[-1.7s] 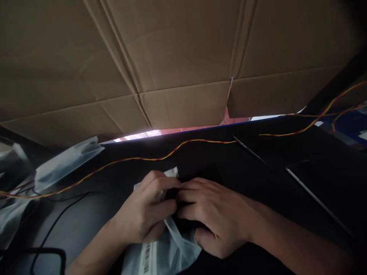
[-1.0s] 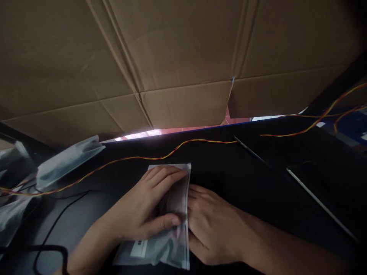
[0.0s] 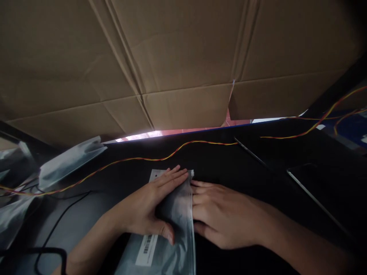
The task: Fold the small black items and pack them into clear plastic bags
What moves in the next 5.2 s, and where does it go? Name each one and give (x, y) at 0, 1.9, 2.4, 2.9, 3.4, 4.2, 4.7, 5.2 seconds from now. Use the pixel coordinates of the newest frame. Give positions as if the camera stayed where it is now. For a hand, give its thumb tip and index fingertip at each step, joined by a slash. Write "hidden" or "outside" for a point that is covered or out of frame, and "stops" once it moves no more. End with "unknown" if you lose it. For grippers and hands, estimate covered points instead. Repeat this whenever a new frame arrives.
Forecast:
translucent plastic zip bag with barcode label: (163, 233) (157, 236) (155, 231) (169, 184) (163, 190) (163, 188) (157, 238) (154, 238)
small black cloth garment: (175, 220) (162, 228) (160, 219) hidden hidden hidden (162, 235) (159, 233)
left hand: (174, 251)/(187, 174) (163, 268)/(182, 177) (160, 253)/(177, 173) (181, 231)/(192, 192) (173, 223)/(195, 192) (162, 238)/(184, 233) (177, 191)/(181, 175) (174, 187)/(174, 189)
right hand: (192, 231)/(189, 226) (177, 224)/(172, 232) (192, 223)/(176, 206) (196, 194)/(196, 195) (200, 189)/(196, 178) (194, 191)/(185, 174) (185, 203)/(179, 175) (176, 188)/(183, 191)

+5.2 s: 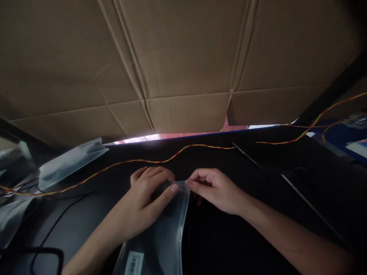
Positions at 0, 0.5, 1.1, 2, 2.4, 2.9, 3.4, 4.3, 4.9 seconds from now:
translucent plastic zip bag with barcode label: (159, 233) (158, 236) (165, 234) (156, 229) (152, 221) (152, 226) (155, 229) (155, 223) (154, 210)
small black cloth garment: (163, 229) (161, 232) (167, 230) (158, 223) (154, 217) (155, 222) (156, 227) (157, 221) (156, 208)
left hand: (178, 186)/(176, 188) (174, 174)/(172, 186) (173, 175)/(172, 186) (165, 167)/(162, 177) (152, 159)/(150, 168) (150, 160)/(150, 168) (146, 161)/(146, 167) (153, 161)/(153, 167) (167, 211)/(160, 176)
right hand: (180, 187)/(185, 191) (175, 202)/(183, 202) (176, 203)/(181, 202) (178, 239)/(190, 239) (171, 246)/(173, 233) (170, 239)/(169, 224) (174, 248)/(167, 222) (171, 216)/(182, 228) (183, 195)/(203, 208)

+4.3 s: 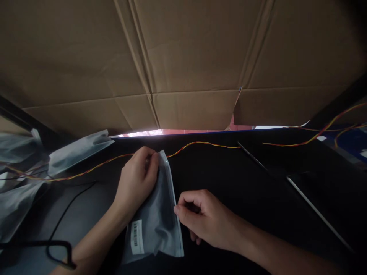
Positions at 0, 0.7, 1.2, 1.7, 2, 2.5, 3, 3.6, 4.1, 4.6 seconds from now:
translucent plastic zip bag with barcode label: (155, 215) (155, 203) (124, 205) (79, 208) (79, 208) (79, 208) (79, 208) (79, 208) (73, 193) (144, 175)
small black cloth garment: (157, 214) (157, 202) (127, 204) (85, 207) (85, 207) (85, 207) (85, 207) (85, 207) hidden hidden
left hand: (157, 155)/(156, 161) (169, 205)/(163, 170) unknown
right hand: (172, 210)/(183, 222) (185, 190)/(204, 204) (190, 188)/(212, 200) (197, 180)/(210, 192) (201, 180)/(210, 190) (201, 182)/(212, 191) (198, 210)/(198, 168) (199, 200)/(198, 168) unknown

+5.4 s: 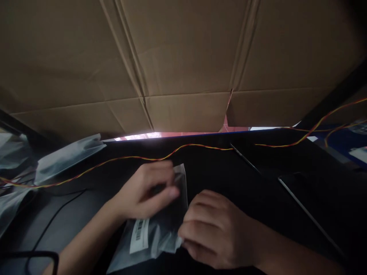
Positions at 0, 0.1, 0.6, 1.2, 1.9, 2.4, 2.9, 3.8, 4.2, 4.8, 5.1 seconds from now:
translucent plastic zip bag with barcode label: (155, 225) (162, 212) (170, 184) (179, 212) (130, 209) (67, 204) stops
small black cloth garment: (165, 220) (173, 207) (180, 191) (188, 204) (194, 196) (191, 193) (207, 186) (172, 208) (179, 200) (177, 208) (184, 211)
left hand: (183, 187)/(168, 192) (188, 229)/(159, 215) (174, 222)/(164, 250) (180, 233)/(177, 197) unknown
right hand: (182, 239)/(184, 241) (189, 225)/(188, 227) (195, 200)/(192, 204) (204, 193)/(208, 193) (217, 169)/(214, 168) (200, 204)/(197, 183) (242, 156)/(242, 133) (207, 188)/(191, 173) (202, 214)/(185, 186) (204, 268)/(207, 264) (198, 202)/(190, 189)

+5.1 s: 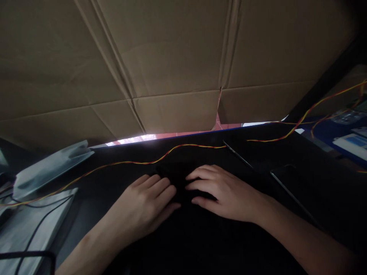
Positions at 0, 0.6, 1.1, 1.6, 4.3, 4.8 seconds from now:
left hand: (178, 203)/(171, 197) (164, 251)/(173, 180) (179, 257)/(186, 191) (168, 192)/(175, 173) unknown
right hand: (192, 205)/(184, 192) (193, 230)/(183, 177) (190, 229)/(182, 182) (204, 171)/(193, 163) (239, 222)/(242, 223) (238, 220)/(244, 220)

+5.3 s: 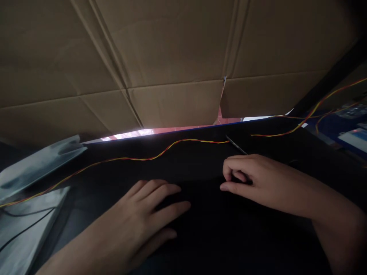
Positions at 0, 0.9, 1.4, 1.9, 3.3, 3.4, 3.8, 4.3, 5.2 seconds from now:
small black cloth garment: (192, 206) (189, 206) (184, 207) (164, 219) (168, 225) (168, 225) (177, 224) (185, 232) (171, 213)
left hand: (166, 222)/(184, 208) (157, 220)/(154, 219) (151, 218)/(151, 218) (151, 221)/(155, 222) (150, 220)/(151, 222) (151, 220)/(152, 221) (131, 274)/(143, 242) (145, 218)/(145, 220) (152, 208)/(156, 203)
right hand: (223, 185)/(235, 186) (234, 214)/(220, 173) (264, 195)/(254, 193) (174, 221)/(178, 213) (197, 238)/(181, 210) (193, 232)/(180, 207) (223, 203)/(230, 197) (234, 197)/(222, 180) (166, 268)/(153, 252)

